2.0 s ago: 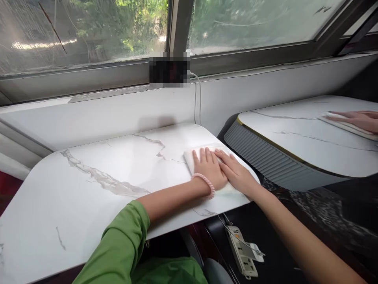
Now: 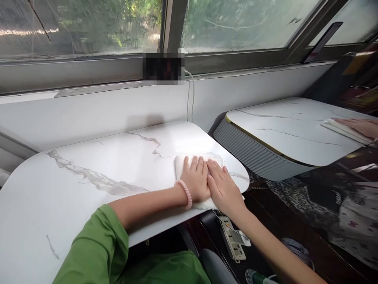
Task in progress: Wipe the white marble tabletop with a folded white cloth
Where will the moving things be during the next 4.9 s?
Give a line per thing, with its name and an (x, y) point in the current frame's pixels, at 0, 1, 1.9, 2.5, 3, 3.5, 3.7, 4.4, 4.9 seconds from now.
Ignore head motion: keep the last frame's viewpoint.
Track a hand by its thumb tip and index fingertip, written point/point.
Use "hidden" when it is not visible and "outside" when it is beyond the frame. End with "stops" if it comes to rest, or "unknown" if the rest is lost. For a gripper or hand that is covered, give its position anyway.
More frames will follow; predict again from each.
folded white cloth: (200, 181) (159, 138) (159, 183) (144, 179) (127, 146) (121, 175) (117, 207) (89, 177) (88, 158)
left hand: (210, 179)/(206, 161) (164, 134)/(162, 127) (166, 181)/(164, 164) (150, 173)/(149, 160) (128, 141)/(129, 135) (126, 170)/(126, 159) (123, 200)/(123, 183) (89, 167)/(90, 158) (86, 150)/(89, 145)
right hand: (208, 176)/(203, 158) (164, 133)/(162, 127) (162, 180)/(162, 162) (140, 193)/(144, 157) (119, 153)/(126, 133) (117, 189)/(121, 156) (114, 229)/(114, 180) (78, 185)/(87, 159) (78, 163)/(88, 145)

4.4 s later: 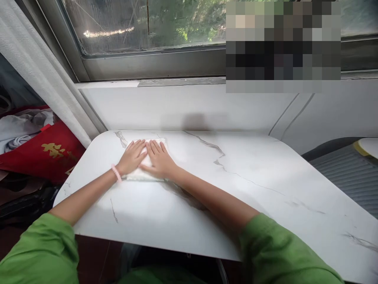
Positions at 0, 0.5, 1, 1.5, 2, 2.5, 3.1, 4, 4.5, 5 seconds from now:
folded white cloth: (145, 160) (145, 143) (129, 188) (94, 192) (110, 144) (110, 147) (91, 204) (137, 141) (141, 179) (155, 213)
left hand: (147, 151)/(148, 143) (145, 135)/(147, 131) (130, 185)/(132, 166) (88, 190)/(93, 172) (108, 139)/(112, 132) (109, 144)/(112, 136) (87, 204)/(88, 181) (137, 132)/(139, 127) (142, 170)/(143, 157) (159, 201)/(160, 180)
right hand: (137, 165)/(145, 144) (137, 145)/(146, 130) (115, 217)/(127, 168) (71, 223)/(90, 172) (95, 154)/(110, 132) (95, 159)/(110, 135) (80, 218)/(84, 186) (137, 136)/(139, 127) (140, 179)/(141, 161) (155, 212)/(151, 184)

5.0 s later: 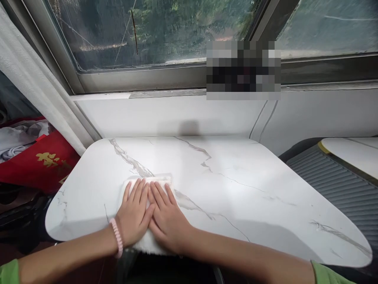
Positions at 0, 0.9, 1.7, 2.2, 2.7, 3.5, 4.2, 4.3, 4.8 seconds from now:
folded white cloth: (148, 215) (169, 150) (200, 222) (201, 162) (199, 154) (261, 224) (228, 152) (226, 149) (230, 152)
left hand: (151, 204)/(152, 183) (169, 145)/(169, 137) (206, 215)/(204, 195) (202, 157)/(201, 146) (202, 149)/(200, 140) (276, 223)/(262, 192) (236, 149)/(232, 139) (234, 145)/(230, 136) (237, 148)/(231, 138)
right hand: (147, 214)/(143, 188) (172, 149)/(170, 139) (206, 223)/(197, 194) (206, 157)/(199, 145) (206, 149)/(199, 139) (270, 216)/(260, 190) (238, 148)/(228, 139) (236, 144)/(226, 136) (238, 148)/(229, 138)

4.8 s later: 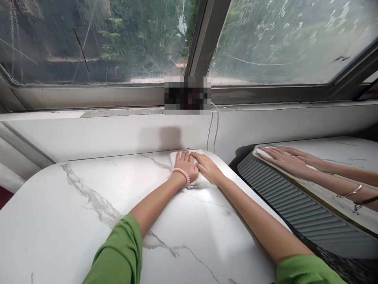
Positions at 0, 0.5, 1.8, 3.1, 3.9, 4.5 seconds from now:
folded white cloth: (191, 168) (249, 241) (207, 162) (231, 213) (197, 161) (193, 199)
left hand: (196, 165)/(191, 155) (263, 239)/(243, 206) (211, 158)/(208, 149) (239, 214)/(232, 192) (200, 156)/(199, 149) (197, 197)/(195, 181)
right hand: (197, 165)/(189, 155) (259, 235)/(244, 208) (213, 157)/(203, 148) (240, 211)/(224, 190) (201, 154)/(194, 148) (197, 194)/(191, 177)

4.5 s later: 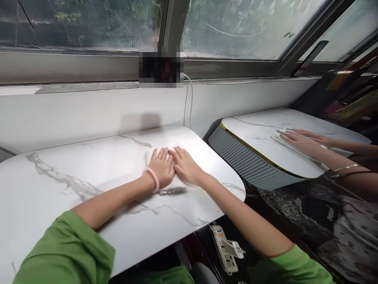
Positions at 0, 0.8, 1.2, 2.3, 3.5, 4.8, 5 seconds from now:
folded white cloth: (171, 170) (147, 166) (139, 144) (138, 202) (105, 156) (65, 169) (67, 167)
left hand: (174, 166)/(173, 154) (148, 160)/(151, 151) (139, 138)/(142, 133) (139, 198)/(139, 180) (104, 150)/(107, 143) (62, 162)/(69, 153) (63, 161)/(70, 153)
right hand: (174, 165)/(168, 151) (151, 157)/(147, 148) (142, 137)/(138, 131) (140, 196)/(131, 177) (107, 149)/(103, 142) (64, 163)/(65, 150) (66, 162)/(67, 148)

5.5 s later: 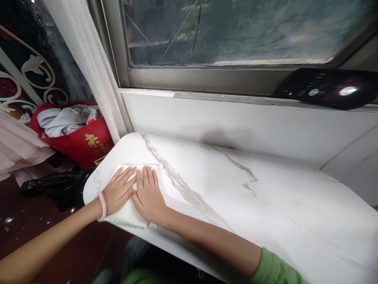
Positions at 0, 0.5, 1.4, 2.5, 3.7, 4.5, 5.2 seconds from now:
folded white cloth: (132, 195) (113, 179) (133, 151) (154, 151) (178, 220) (204, 152) (222, 180)
left hand: (130, 188)/(140, 175) (113, 171)/(121, 162) (134, 146)/(140, 141) (155, 144)/(161, 140) (182, 212)/(188, 194) (208, 147)/(214, 143) (225, 177)/(228, 168)
right hand: (132, 191)/(137, 171) (113, 174)/(118, 158) (135, 148)/(140, 137) (157, 147)/(159, 136) (183, 217)/(179, 192) (212, 146)/(208, 141) (231, 178)/(225, 164)

